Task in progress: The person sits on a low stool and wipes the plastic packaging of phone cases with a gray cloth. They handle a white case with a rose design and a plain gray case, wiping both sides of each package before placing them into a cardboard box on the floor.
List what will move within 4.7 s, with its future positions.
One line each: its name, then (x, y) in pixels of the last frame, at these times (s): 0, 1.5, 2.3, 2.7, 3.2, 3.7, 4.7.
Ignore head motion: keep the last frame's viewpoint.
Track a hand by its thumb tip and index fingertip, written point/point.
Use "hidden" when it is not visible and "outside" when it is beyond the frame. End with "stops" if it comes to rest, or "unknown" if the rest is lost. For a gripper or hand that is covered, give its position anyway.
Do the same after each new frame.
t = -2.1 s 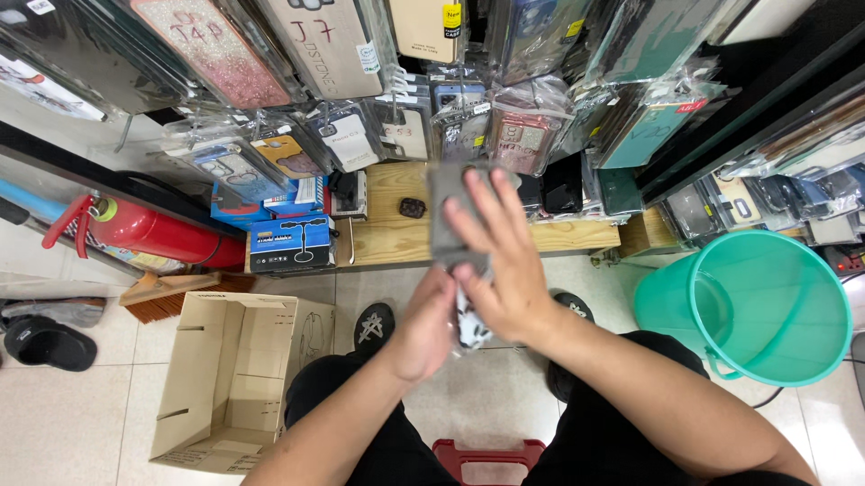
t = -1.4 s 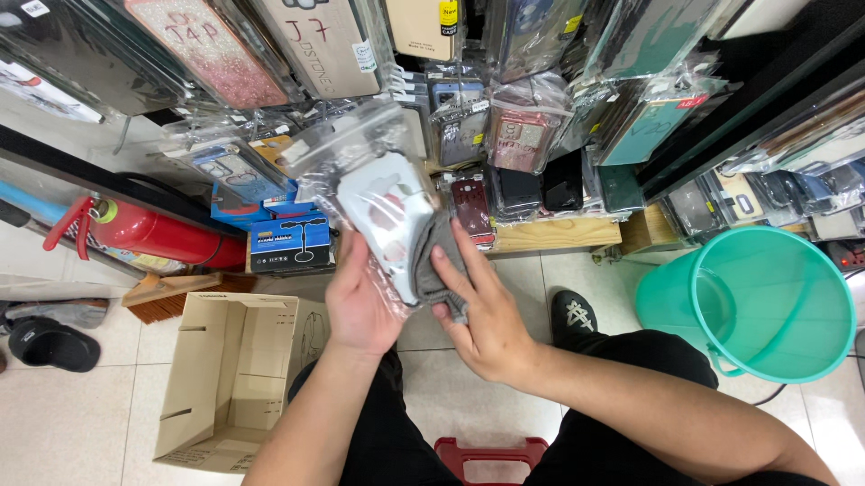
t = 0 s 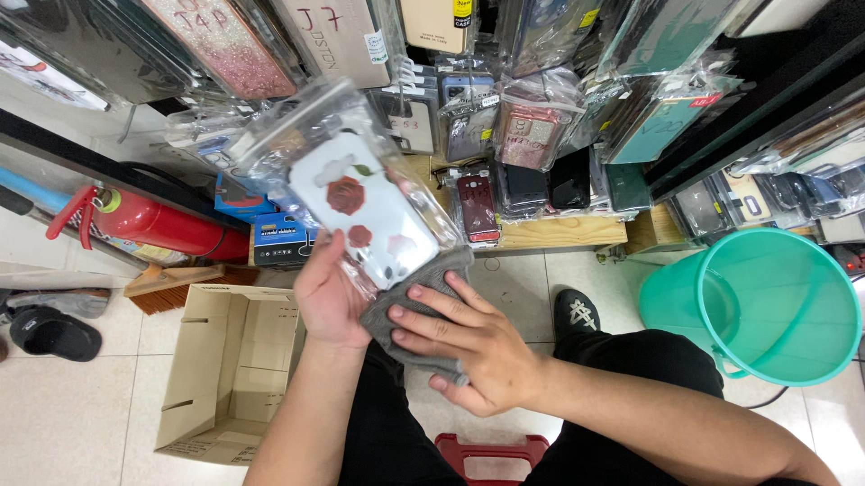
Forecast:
rose-print phone case in clear plastic bag: (354, 196) (388, 238) (428, 260) (419, 253) (386, 238) (394, 229) (464, 270)
gray cloth: (419, 313) (500, 277) (528, 230) (521, 246) (494, 283) (503, 284) (478, 240)
left hand: (341, 232)/(353, 200) (458, 260)/(434, 231) (494, 280)/(481, 279) (471, 267)/(464, 252) (456, 258)/(441, 235) (439, 263)/(419, 233) (421, 279)/(481, 256)
right hand: (430, 379)/(395, 337) (490, 257)/(456, 252) (546, 220)/(520, 168) (543, 213)/(506, 177) (511, 263)/(488, 271) (515, 204)/(465, 220) (446, 311)/(431, 241)

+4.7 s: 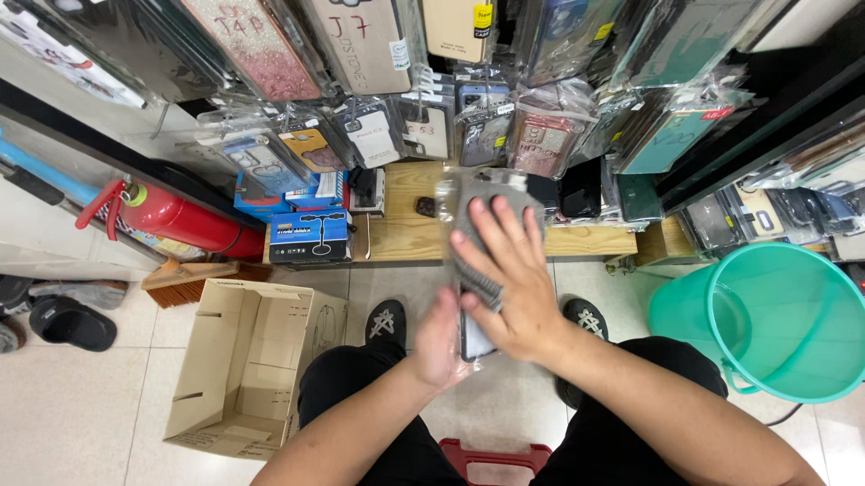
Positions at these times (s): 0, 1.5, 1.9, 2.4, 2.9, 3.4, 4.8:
rose-print phone case in clear plastic bag: (478, 267) (503, 288) (409, 227) (485, 278) (452, 240) (491, 285) (486, 286)
gray cloth: (495, 236) (520, 217) (468, 291) (513, 204) (458, 301) (499, 227) (503, 226)
left hand: (437, 274)/(495, 255) (486, 288)/(515, 254) (378, 235)/(422, 213) (466, 271)/(502, 242) (413, 257)/(450, 238) (501, 315)/(491, 229) (505, 306)/(498, 232)
right hand: (462, 303)/(449, 236) (550, 183)/(538, 186) (477, 345)/(448, 278) (519, 227)/(511, 175) (432, 381)/(412, 310) (504, 250)/(496, 189) (503, 247)/(490, 189)

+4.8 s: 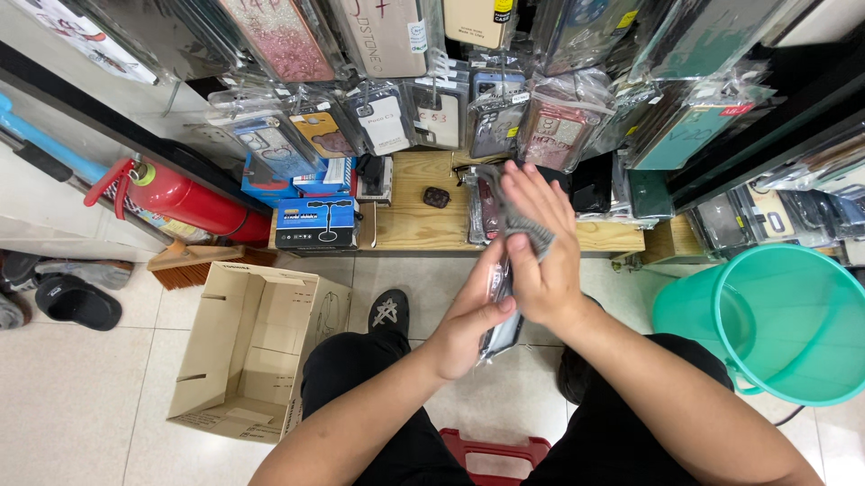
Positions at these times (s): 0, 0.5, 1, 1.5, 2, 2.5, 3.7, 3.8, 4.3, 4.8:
rose-print phone case in clear plastic bag: (497, 277) (473, 304) (475, 304) (477, 286) (478, 283) (486, 293) (389, 218) (389, 216) (493, 260) (480, 241)
gray cloth: (516, 216) (487, 251) (490, 247) (518, 235) (475, 269) (513, 219) (480, 296) (489, 313) (500, 207) (489, 275)
left hand: (517, 297)/(510, 224) (457, 299)/(481, 259) (412, 276)/(486, 260) (441, 283)/(472, 208) (420, 241)/(472, 210) (469, 292)/(472, 208) (335, 205)/(382, 174) (332, 206)/(371, 177) (464, 245)/(500, 222) (458, 261)/(485, 232)
right hand: (516, 237)/(505, 179) (464, 327)/(436, 263) (478, 320)/(443, 264) (530, 238)/(510, 211) (470, 355)/(434, 275) (514, 236)/(510, 189) (480, 320)/(459, 325) (519, 292)/(521, 330) (478, 264)/(473, 189) (463, 339)/(452, 268)

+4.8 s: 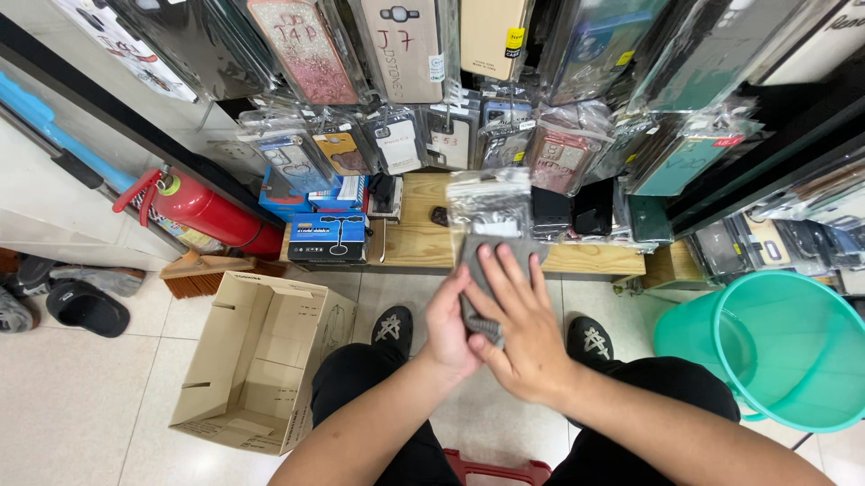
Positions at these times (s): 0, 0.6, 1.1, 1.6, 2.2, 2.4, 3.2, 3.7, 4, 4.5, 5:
rose-print phone case in clear plastic bag: (489, 250) (464, 226) (523, 267) (477, 216) (524, 271) (534, 273) (500, 245) (469, 211) (512, 246) (494, 278) (499, 278)
gray cloth: (497, 281) (481, 300) (529, 212) (482, 302) (530, 220) (557, 215) (503, 228) (470, 286) (521, 217) (516, 228) (517, 232)
left hand: (469, 267)/(495, 242) (430, 231)/(461, 213) (523, 286)/(508, 225) (415, 214)/(455, 182) (543, 313)/(538, 235) (534, 312)/(537, 234) (444, 260)/(507, 235) (386, 224)/(461, 197) (476, 269)/(520, 229) (420, 244)/(507, 221) (488, 286)/(507, 257)
right hand: (472, 339)/(463, 274) (465, 356)/(449, 297) (531, 228)/(528, 170) (469, 370)/(450, 297) (532, 240)/(529, 182) (575, 204)/(560, 162) (483, 282)/(475, 218) (458, 345)/(437, 285) (506, 261)/(499, 205) (507, 274)/(484, 221) (485, 276)/(477, 226)

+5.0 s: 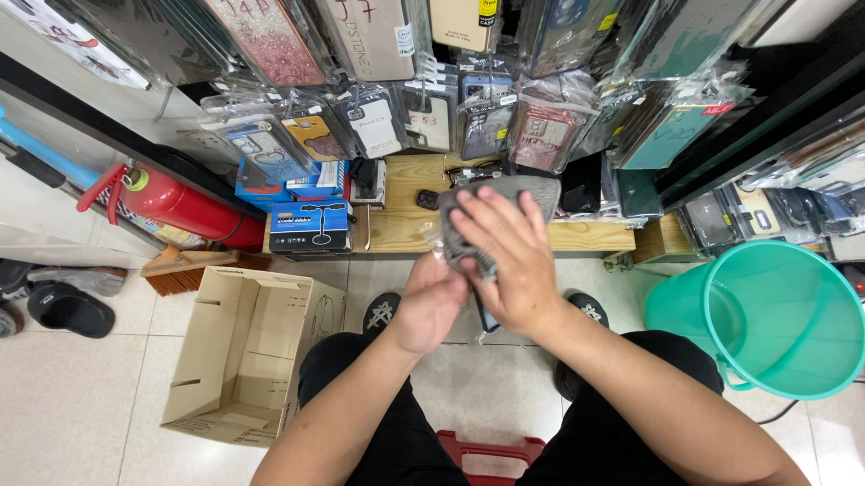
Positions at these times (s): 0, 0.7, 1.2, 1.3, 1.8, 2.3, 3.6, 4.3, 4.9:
rose-print phone case in clear plastic bag: (478, 267) (484, 265) (459, 259) (456, 262) (468, 266) (485, 276) (460, 265) (491, 290) (477, 298)
gray cloth: (495, 219) (527, 204) (480, 226) (482, 254) (494, 217) (529, 214) (527, 228) (509, 217) (531, 213)
left hand: (467, 276)/(487, 244) (482, 272)/(479, 203) (450, 271)/(460, 207) (430, 265)/(457, 207) (475, 276)/(475, 216) (486, 276)/(477, 208) (414, 235)/(444, 194) (514, 323)/(491, 222) (439, 237)/(479, 201)
right hand: (463, 266)/(452, 213) (544, 259)/(522, 195) (467, 290)/(464, 221) (445, 335)/(435, 266) (493, 245)/(497, 195) (534, 285)/(501, 221) (551, 219)/(521, 226) (518, 203)/(485, 215) (531, 291)/(494, 217)

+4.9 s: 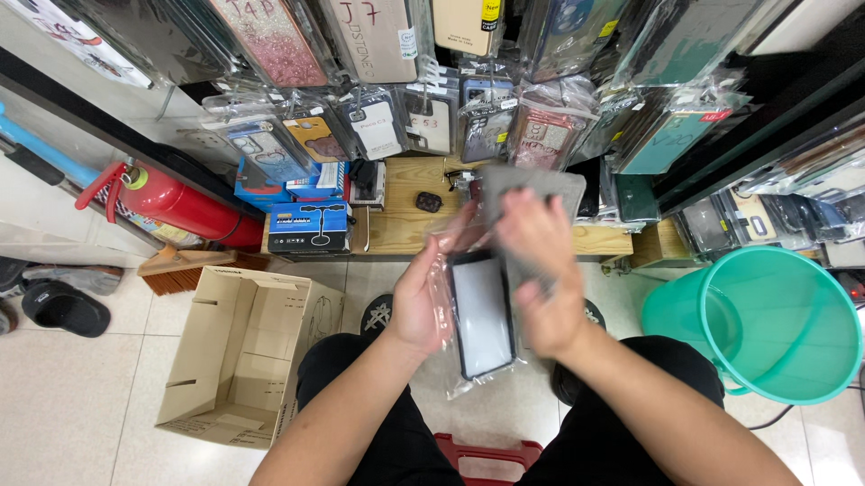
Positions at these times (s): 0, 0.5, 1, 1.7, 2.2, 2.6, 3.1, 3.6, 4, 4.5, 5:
rose-print phone case in clear plastic bag: (477, 300) (459, 283) (477, 274) (399, 218) (487, 269) (444, 219) (386, 199) (478, 236) (421, 209) (492, 252) (427, 214)
gray cloth: (532, 216) (459, 270) (494, 231) (430, 316) (496, 211) (458, 280) (486, 294) (524, 248) (483, 302) (495, 226) (446, 316)
left hand: (441, 239)/(480, 204) (372, 233)/(455, 192) (438, 252)/(485, 232) (369, 230)/(384, 183) (467, 256)/(495, 233) (409, 239)/(441, 225) (367, 219)/(379, 188) (462, 243)/(485, 200) (395, 223)/(412, 189) (440, 245)/(485, 213) (407, 228)/(415, 191)
right hand: (532, 293)/(495, 220) (422, 342)/(407, 282) (455, 289)/(451, 223) (472, 370)/(408, 330) (467, 266)/(476, 184) (434, 347)/(405, 290) (496, 257)/(480, 254) (510, 234)/(520, 233) (487, 269)/(484, 280) (463, 302)/(447, 227) (441, 388)/(406, 333)

